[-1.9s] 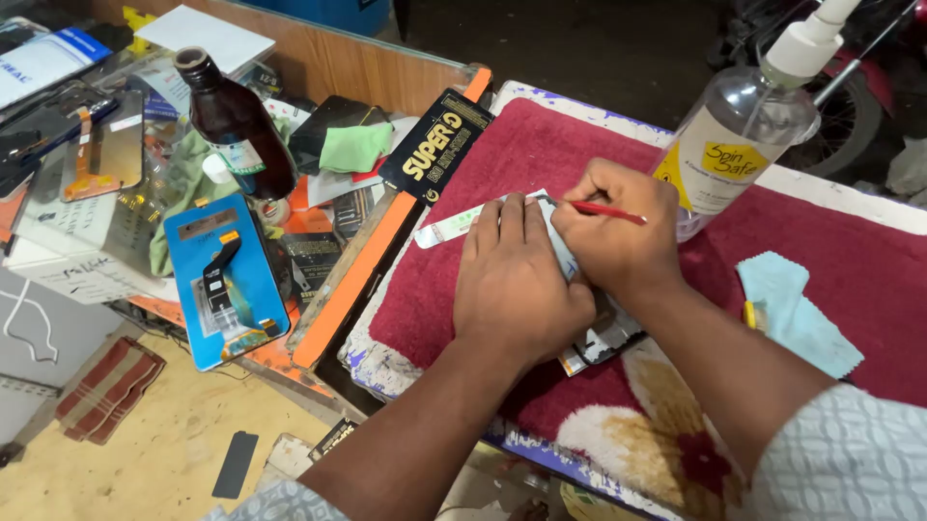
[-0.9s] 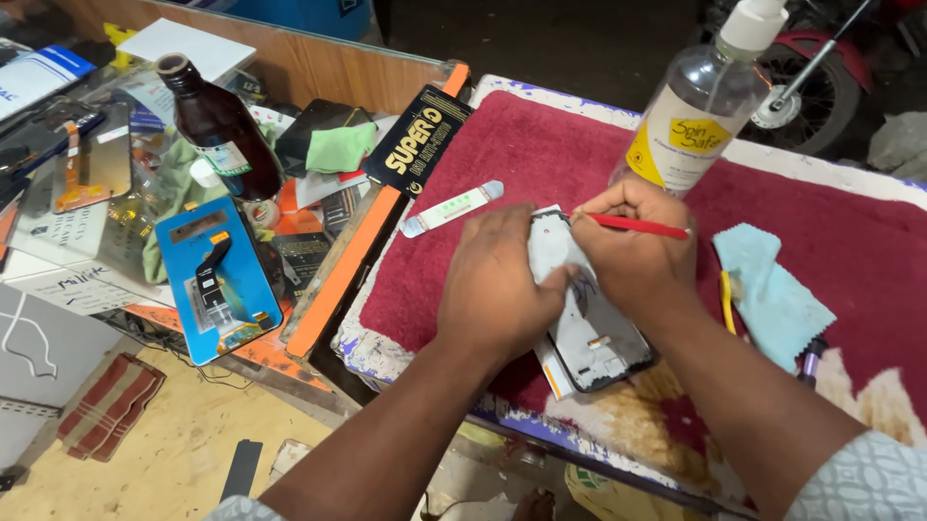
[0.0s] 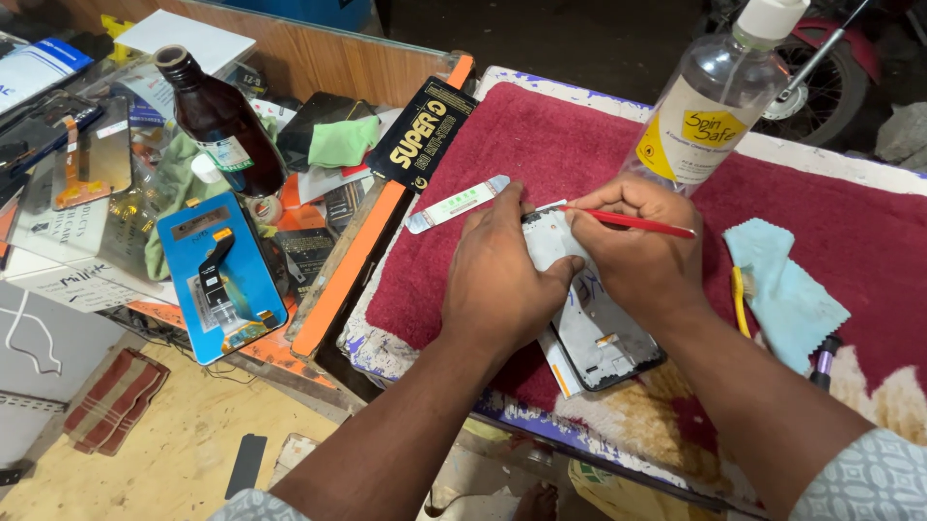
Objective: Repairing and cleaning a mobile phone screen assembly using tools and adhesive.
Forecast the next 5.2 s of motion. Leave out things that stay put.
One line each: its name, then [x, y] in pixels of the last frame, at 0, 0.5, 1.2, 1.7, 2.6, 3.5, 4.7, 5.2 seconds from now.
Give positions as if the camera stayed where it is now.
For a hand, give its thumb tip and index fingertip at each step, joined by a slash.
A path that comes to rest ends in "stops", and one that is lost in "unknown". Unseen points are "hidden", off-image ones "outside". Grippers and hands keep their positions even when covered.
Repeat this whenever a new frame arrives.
phone frame with grey plate marked KF6: [585, 301] [583, 299] [580, 299] [583, 293] [520, 284] [527, 280] [531, 272] [527, 272]
red tweezers: [632, 221] [627, 221] [613, 220] [644, 208] [666, 234] [637, 250] [630, 245] [628, 246]
white printed paper packet: [559, 368] [559, 368] [559, 368] [559, 368] hidden [503, 338] stops
left hand: [574, 268]/[513, 181] [570, 265]/[509, 183] [559, 262]/[515, 187] [570, 261]/[513, 183] [551, 260]/[526, 170] [569, 300]/[532, 172] [574, 296]/[525, 180] [572, 294]/[525, 179]
right hand: [574, 214]/[580, 213] [569, 216]/[578, 216] [576, 211]/[595, 215] [587, 204]/[599, 205] [611, 224]/[618, 219] [592, 225]/[604, 232] [587, 223]/[597, 226] [586, 223]/[596, 226]

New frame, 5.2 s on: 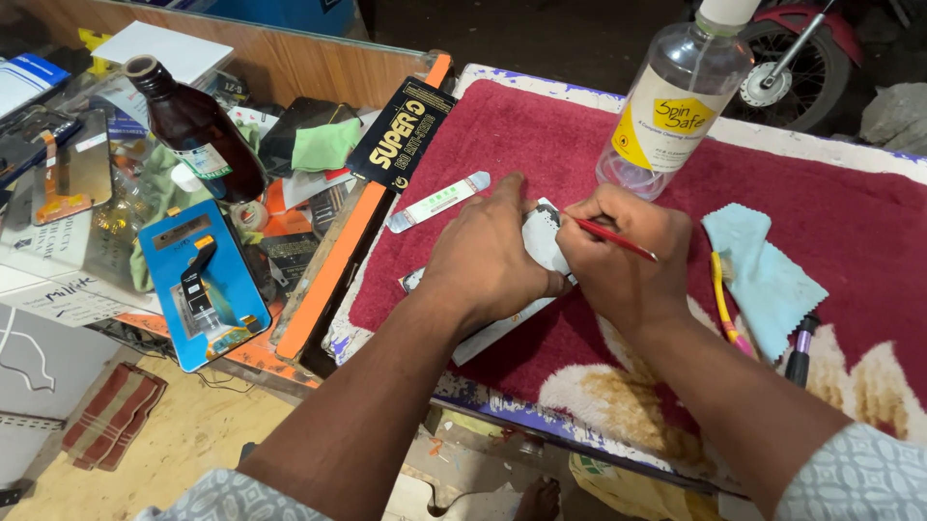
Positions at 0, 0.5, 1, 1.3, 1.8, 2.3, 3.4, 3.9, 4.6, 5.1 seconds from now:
phone frame with grey plate marked KF6: [514, 268] [518, 267] [517, 267] [519, 266] [519, 263] [533, 259] [539, 269] stops
red tweezers: [611, 237] [624, 229] [608, 234] [619, 218] [614, 220] [679, 232] [692, 284] [707, 296] [661, 275] [680, 297]
white printed paper packet: [498, 331] [498, 331] [498, 331] [498, 331] [498, 331] [578, 304] [564, 327] stops
left hand: [558, 287]/[509, 175] [562, 290]/[515, 183] [560, 288]/[509, 177] [561, 292]/[518, 176] [561, 291]/[521, 166] [548, 315]/[585, 176] [557, 266]/[522, 213] stops
right hand: [570, 217]/[579, 219] [570, 212]/[581, 214] [566, 215]/[577, 216] [559, 209]/[565, 209] [558, 215]/[562, 210] [617, 211]/[623, 209] [622, 261]/[638, 266] [634, 272]/[648, 271] [606, 264]/[611, 255] [618, 273]/[623, 268]

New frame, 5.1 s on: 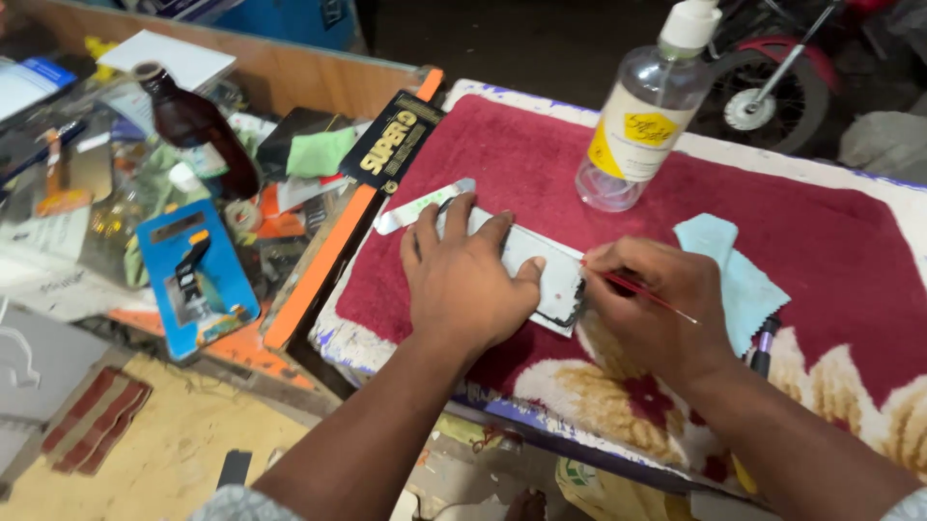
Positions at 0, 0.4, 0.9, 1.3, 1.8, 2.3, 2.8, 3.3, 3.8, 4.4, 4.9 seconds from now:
phone frame with grey plate marked KF6: [519, 263] [509, 262] [502, 254] [517, 266] [523, 258] [522, 265] [519, 268] [511, 264] stops
red tweezers: [643, 294] [583, 254] [553, 224] [502, 185] [541, 165] [680, 194] [616, 289] stops
light blue cleaning cloth: [731, 279] [731, 279] [731, 279] [731, 279] [731, 279] [731, 279] [731, 279] [495, 258] [428, 218] [407, 187] [362, 150]
left hand: [533, 264]/[504, 217] [530, 263]/[468, 188] [522, 252]/[435, 174] [536, 257]/[430, 173] [545, 259]/[435, 174] [486, 194]/[501, 204] [470, 242]/[458, 223] [495, 213]/[523, 223] [382, 169]/[402, 145] [326, 151]/[328, 87] [286, 129]/[308, 92]
right hand: [585, 270]/[590, 265] [542, 247]/[545, 239] [508, 223]/[513, 215] [469, 193]/[473, 189] [480, 188]/[486, 185] [613, 188]/[604, 189] [757, 271]/[771, 259] [556, 209]/[533, 190] [533, 198]/[502, 190] [506, 170]/[515, 173] [460, 128]/[463, 138]

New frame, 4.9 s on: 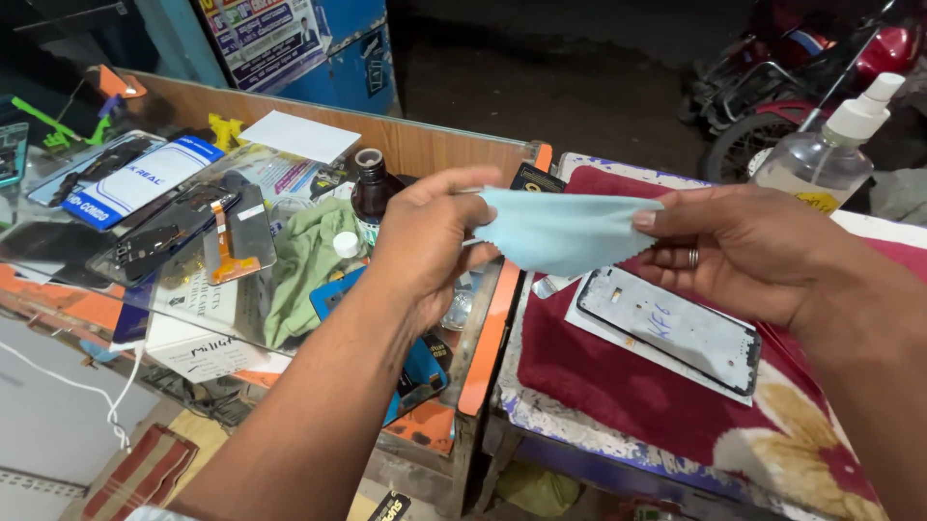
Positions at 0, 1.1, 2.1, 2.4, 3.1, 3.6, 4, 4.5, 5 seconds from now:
phone frame with grey plate marked KF6: [666, 327] [666, 327] [666, 327] [666, 327] [655, 330] [646, 322] [648, 277] [641, 220] [659, 228]
light blue cleaning cloth: [565, 232] [535, 227] [556, 236] [608, 243] [733, 357] [713, 345] [694, 335] [745, 334] [731, 331]
brown glass bottle: [375, 195] [484, 197] [462, 202] [420, 196] [451, 196] stops
left hand: [489, 210]/[499, 177] [481, 233]/[478, 149] [493, 223]/[455, 183] [450, 206]/[405, 165] [638, 321]/[593, 265] [654, 324]/[609, 316] [711, 291]/[683, 262] [683, 243]/[662, 179] [704, 243]/[684, 176]
right hand: [647, 211]/[643, 219] [529, 181]/[526, 179] [584, 171]/[561, 177] [644, 184]/[625, 183] [762, 318]/[756, 324] [735, 303]/[722, 291] [716, 296]/[695, 294] [806, 292]/[772, 289] [792, 288]/[760, 284]

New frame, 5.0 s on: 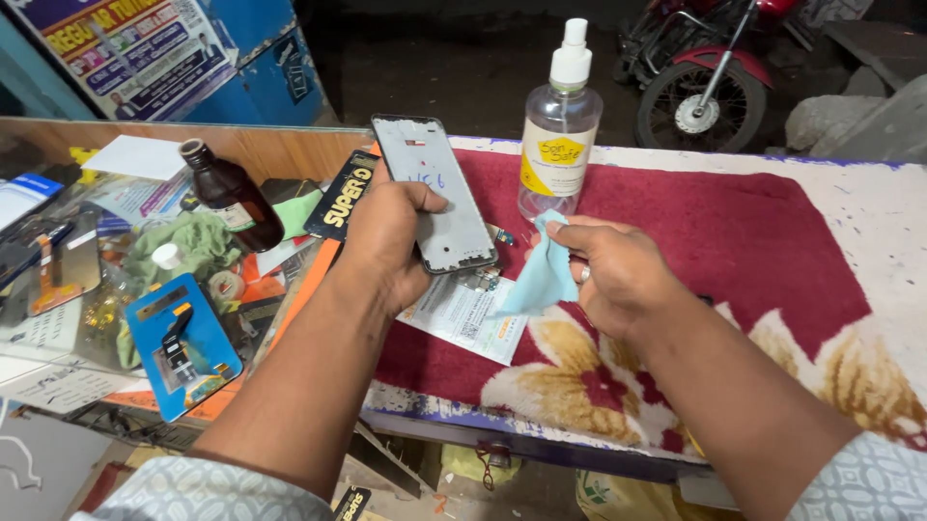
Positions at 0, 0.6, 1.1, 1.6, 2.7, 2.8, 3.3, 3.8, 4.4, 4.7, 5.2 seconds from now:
phone frame with grey plate marked KF6: [435, 192] [421, 184] [404, 159] [478, 161] [425, 261] [424, 261] [422, 262] [426, 255] [433, 257] [434, 262] [425, 270]
light blue cleaning cloth: [542, 275] [507, 254] [585, 255] [591, 260] [502, 353] [495, 343] [492, 336] [505, 338] [498, 255] [499, 244] [484, 213]
left hand: [439, 201]/[428, 140] [433, 200]/[416, 136] [411, 167]/[400, 115] [454, 205]/[458, 139] [405, 219]/[449, 228] [398, 215]/[445, 227] [392, 209]/[451, 222] [402, 205]/[462, 222] [420, 203]/[472, 225] [424, 211]/[473, 229] [425, 221]/[467, 229]
right hand: [556, 226]/[540, 227] [543, 213]/[535, 213] [634, 210]/[644, 219] [635, 208]/[631, 211] [490, 335]/[483, 322] [486, 331]/[473, 314] [482, 312]/[471, 297] [494, 319]/[479, 305] [493, 261]/[477, 246] [497, 252]/[478, 237] [493, 216]/[476, 206]

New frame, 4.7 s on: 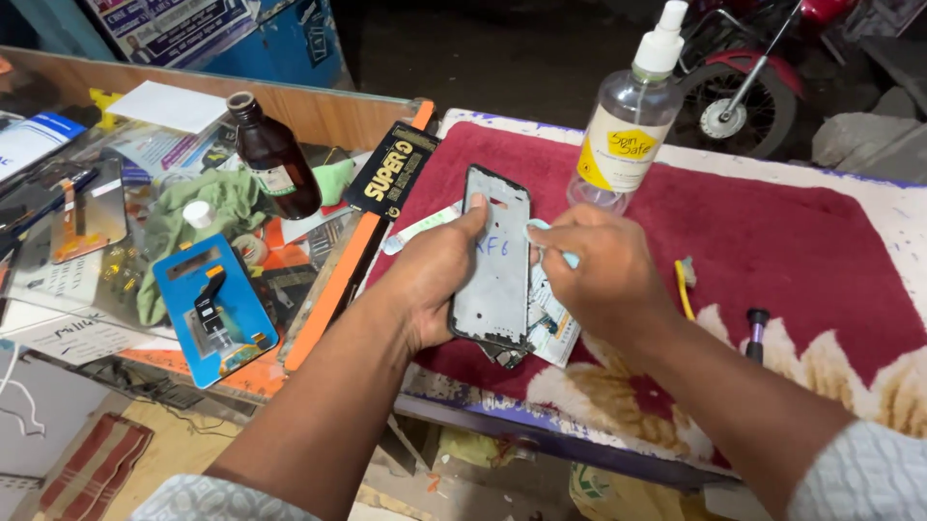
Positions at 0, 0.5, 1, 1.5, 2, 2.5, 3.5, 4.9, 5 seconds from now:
phone frame with grey plate marked KF6: [492, 256] [485, 263] [478, 282] [480, 283] [481, 284] [477, 276] [479, 271] [470, 276] [475, 283]
light blue cleaning cloth: [553, 243] [540, 209] [510, 210] [491, 197] [493, 197] [473, 177] [359, 126] [568, 253] [559, 252]
brown glass bottle: [275, 159] [275, 159] [275, 159] [275, 159] [275, 159] [275, 159] [291, 60] [492, 141] [492, 141]
left hand: [478, 201]/[527, 224] [481, 212]/[523, 224] [489, 259]/[500, 216] [487, 262]/[497, 210] [494, 264]/[497, 208] [475, 249]/[476, 214] [450, 229]/[466, 208] [432, 195]/[503, 212] [446, 204]/[510, 222]
right hand: [550, 251]/[532, 233] [550, 213]/[532, 201] [526, 222]/[502, 217] [513, 208]/[489, 204] [519, 213]/[493, 206] [454, 136]/[457, 142] [372, 50]/[387, 69] [565, 191]/[558, 180] [540, 193]/[534, 186]

